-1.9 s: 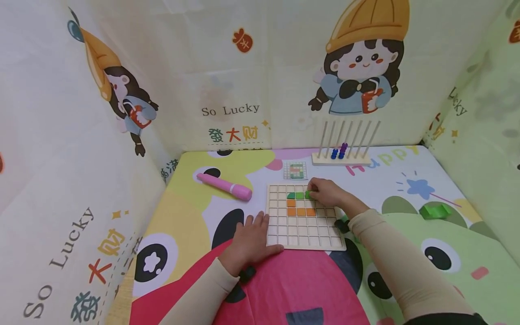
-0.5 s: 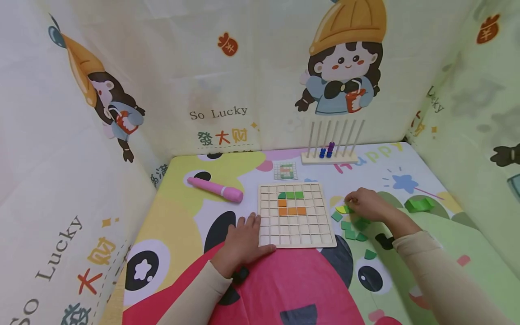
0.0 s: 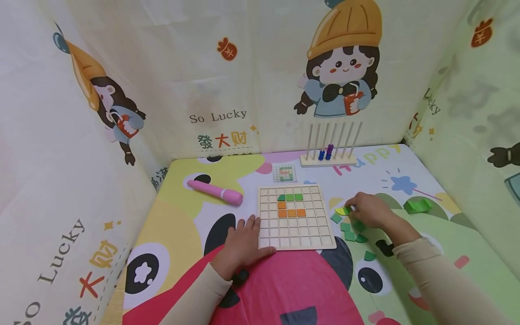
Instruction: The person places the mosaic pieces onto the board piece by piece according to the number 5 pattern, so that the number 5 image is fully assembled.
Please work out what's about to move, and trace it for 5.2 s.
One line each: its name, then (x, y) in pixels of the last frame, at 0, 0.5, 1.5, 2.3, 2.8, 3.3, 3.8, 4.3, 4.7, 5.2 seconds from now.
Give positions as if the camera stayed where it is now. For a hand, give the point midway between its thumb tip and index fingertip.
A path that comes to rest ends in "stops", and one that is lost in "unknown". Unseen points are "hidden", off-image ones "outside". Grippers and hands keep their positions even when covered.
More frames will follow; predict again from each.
light green square tile: (348, 210) (349, 210) (307, 194) stops
yellow square tile: (340, 211) (340, 211) (340, 211) (340, 211) (340, 211) (340, 210) (339, 209) (336, 208) (329, 204) (313, 207)
right hand: (350, 213) (352, 214) (309, 194) (307, 194) (314, 194) (336, 205) (341, 212) (340, 209) (328, 206) (312, 210)

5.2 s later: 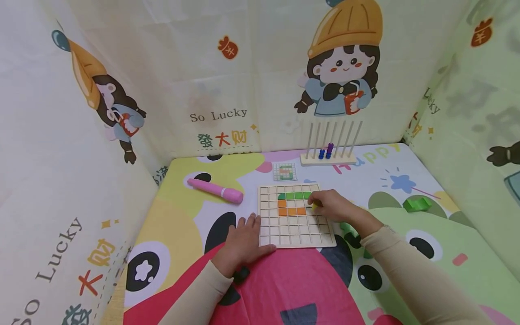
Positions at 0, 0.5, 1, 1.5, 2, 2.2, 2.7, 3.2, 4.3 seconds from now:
teal green square tile: (336, 217) (336, 217) (336, 217) (336, 217) (336, 217) (336, 216) (334, 214) (332, 212) (310, 218)
right hand: (313, 209) (308, 210) (308, 210) (316, 205) (334, 214) (335, 219) (337, 219) (334, 214) (311, 219)

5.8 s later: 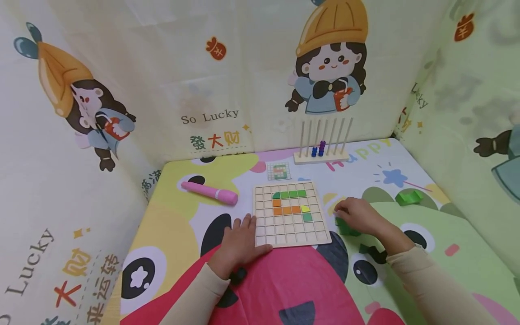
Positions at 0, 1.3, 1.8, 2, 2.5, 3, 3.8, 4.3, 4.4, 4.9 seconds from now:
teal green square tile: (340, 223) (338, 222) (327, 219) (316, 222) (307, 225) stops
right hand: (337, 214) (340, 225) (328, 222) (319, 224) (310, 226) (309, 227) (324, 214) (351, 230) (354, 235) (356, 239)

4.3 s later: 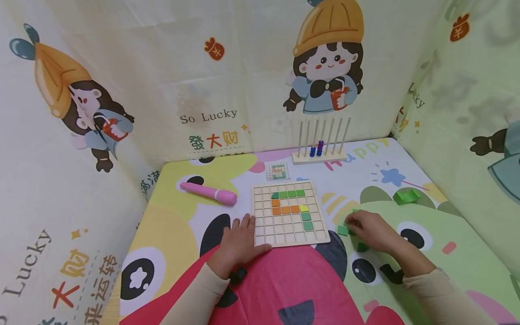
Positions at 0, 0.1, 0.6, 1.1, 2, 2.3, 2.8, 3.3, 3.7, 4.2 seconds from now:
dark green quarter-circle tile: hidden (353, 233) (353, 233) (354, 232) (350, 229) (336, 225) (316, 231) (309, 235) stops
right hand: (349, 229) (352, 233) (354, 238) (356, 239) (352, 235) (338, 228) (316, 232) (311, 236) stops

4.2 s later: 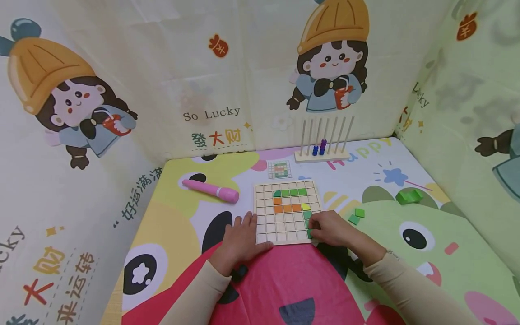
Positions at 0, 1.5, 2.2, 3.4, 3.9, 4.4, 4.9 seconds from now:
teal green square tile: hidden (353, 218) (355, 219) (298, 231) (299, 233) stops
right hand: (312, 234) (355, 222) (358, 224) (300, 233) stops

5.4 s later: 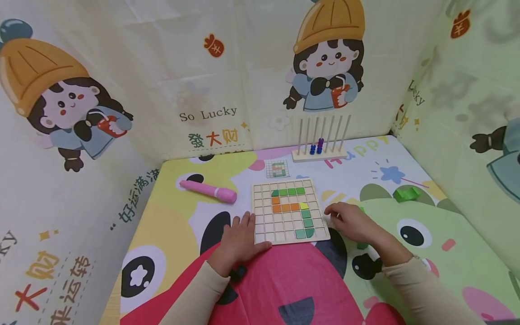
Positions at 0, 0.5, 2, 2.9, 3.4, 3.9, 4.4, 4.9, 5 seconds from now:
teal green square tile: (340, 227) (339, 226) (314, 220) (288, 233) stops
right hand: (328, 219) (342, 231) (316, 222) (291, 233) (290, 236) (291, 238) (302, 234) (343, 235) (351, 239)

